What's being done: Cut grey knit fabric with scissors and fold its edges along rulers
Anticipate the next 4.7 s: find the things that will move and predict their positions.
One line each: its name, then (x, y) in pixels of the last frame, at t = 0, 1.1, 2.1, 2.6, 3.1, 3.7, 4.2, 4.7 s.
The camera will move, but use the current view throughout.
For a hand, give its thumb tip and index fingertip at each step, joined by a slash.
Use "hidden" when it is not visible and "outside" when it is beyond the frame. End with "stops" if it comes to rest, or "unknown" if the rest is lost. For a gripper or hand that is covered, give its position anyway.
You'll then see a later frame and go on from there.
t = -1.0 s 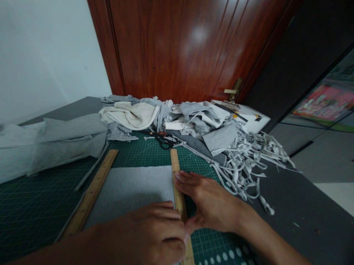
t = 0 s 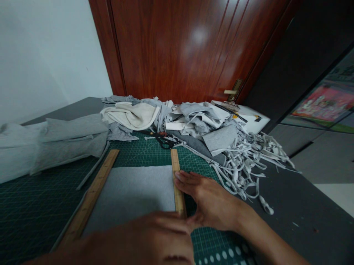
light blue tailor's chalk: hidden hidden (175, 210) (176, 219) (174, 211) (175, 208) (174, 201) (174, 194)

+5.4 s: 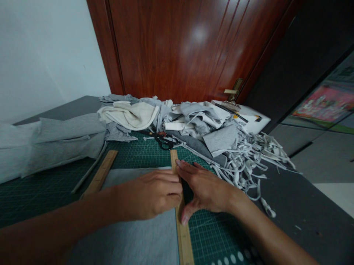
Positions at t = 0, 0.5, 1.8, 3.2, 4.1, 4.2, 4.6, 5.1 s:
light blue tailor's chalk: hidden hidden (172, 178) (172, 169) hidden hidden hidden hidden
left hand: (181, 198)/(173, 210) (184, 224)/(178, 237) (171, 169)/(170, 181) (170, 160)/(172, 172) (178, 185)/(173, 188) (178, 192)/(172, 194) (181, 208)/(176, 208) (187, 224)/(180, 230)

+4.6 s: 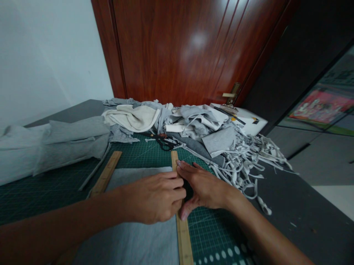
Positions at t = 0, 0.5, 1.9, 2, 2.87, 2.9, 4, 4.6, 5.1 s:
grey knit fabric piece: (136, 230) (136, 230) (136, 230) (136, 230) (136, 230) (136, 230) (136, 230) (144, 214) (135, 191)
wooden ruler: (181, 208) (182, 206) (182, 209) (182, 210) (182, 210) (182, 210) (183, 207) (193, 204) (208, 187)
light blue tailor's chalk: hidden hidden (142, 224) (128, 210) (71, 188) (70, 189) (67, 194) stops
left hand: (180, 205)/(176, 204) (187, 218)/(179, 224) (142, 208)/(144, 217) (132, 195)/(135, 201) (98, 177)/(105, 166) (101, 181)/(109, 171) (121, 222)/(135, 196) (130, 214)/(148, 204) (163, 219)/(177, 228)
right hand: (179, 226)/(172, 168) (180, 218)/(173, 168) (171, 214)/(170, 177) (170, 212)/(170, 175) (170, 213)/(170, 175) (170, 212)/(170, 175) (172, 199)/(177, 165) (183, 189)/(182, 168) (197, 178)/(193, 171)

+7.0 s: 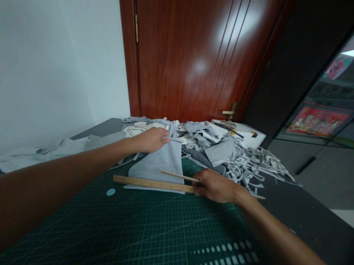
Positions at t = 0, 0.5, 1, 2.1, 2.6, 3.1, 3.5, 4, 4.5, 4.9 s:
grey knit fabric piece: (159, 163) (171, 176) (156, 184) hidden (155, 194) (160, 202) (163, 206) (154, 208) stops
wooden ruler: (205, 183) (258, 181) (227, 205) (165, 210) (182, 193) (192, 187) (187, 204) (192, 202) (190, 196) (191, 195)
wooden ruler: (158, 185) (203, 188) (188, 180) (139, 197) (142, 198) (142, 198) (152, 202) (129, 198) (124, 200) (127, 202)
left hand: (170, 140)/(163, 144) (157, 161)/(153, 160) (141, 194)/(148, 189) unknown
right hand: (200, 194)/(199, 195) (249, 196)/(249, 195) (206, 216)/(212, 211) (146, 221)/(152, 225) (179, 206)/(176, 194) (188, 200)/(184, 196) (170, 223)/(173, 210) (185, 201)/(181, 201) (187, 197)/(185, 194) (190, 195)/(185, 194)

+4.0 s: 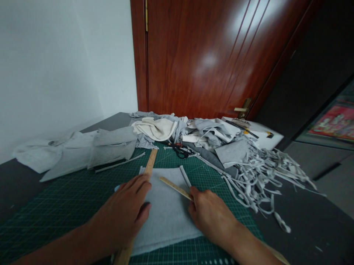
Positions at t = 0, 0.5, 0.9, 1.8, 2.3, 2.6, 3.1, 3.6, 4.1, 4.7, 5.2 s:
wooden ruler: (202, 205) (200, 198) (201, 197) (229, 197) (196, 206) (197, 211) (205, 214) (205, 213) (203, 214) (196, 212) (199, 213)
wooden ruler: (138, 199) (132, 199) (135, 201) (139, 191) (139, 191) (139, 191) (139, 191) (136, 195) (135, 195) (127, 195) (126, 195)
left hand: (145, 203)/(154, 194) (137, 202)/(144, 193) (139, 201)/(145, 197) (190, 232)/(201, 202) (196, 234)/(195, 213) unknown
right hand: (195, 202)/(190, 202) (197, 199)/(194, 195) (200, 197)/(194, 195) (208, 164)/(214, 175) (183, 171)/(189, 178) (185, 186)/(189, 171) (186, 196)/(185, 176) (181, 202)/(186, 178) (182, 215)/(187, 178) (174, 219)/(183, 178) (180, 229)/(187, 178)

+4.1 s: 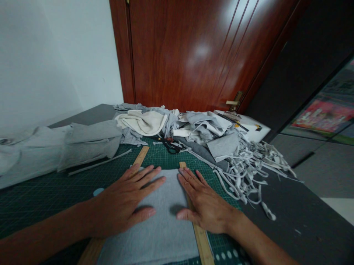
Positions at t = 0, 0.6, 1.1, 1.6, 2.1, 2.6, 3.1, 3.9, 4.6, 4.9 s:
wooden ruler: (195, 213) (188, 212) (191, 212) (192, 213) (185, 213) (186, 212) (186, 215) (189, 215) stops
wooden ruler: (117, 200) (107, 202) (106, 201) (107, 202) (104, 201) (104, 203) (103, 206) (104, 204) (84, 207) (82, 209)
left hand: (153, 209)/(167, 182) (143, 210)/(160, 182) (142, 209)/(159, 182) (142, 210)/(159, 182) (137, 210)/(155, 182) (122, 172)/(121, 161) (127, 177)/(116, 179) (128, 177)/(121, 181) (119, 177)/(111, 181) (118, 177)/(110, 182)
right hand: (173, 218)/(178, 176) (164, 223)/(174, 177) (171, 232)/(178, 176) (175, 238)/(178, 176) (164, 235)/(174, 177) (166, 230)/(174, 179) (166, 230)/(174, 179) (171, 237)/(176, 178) unknown

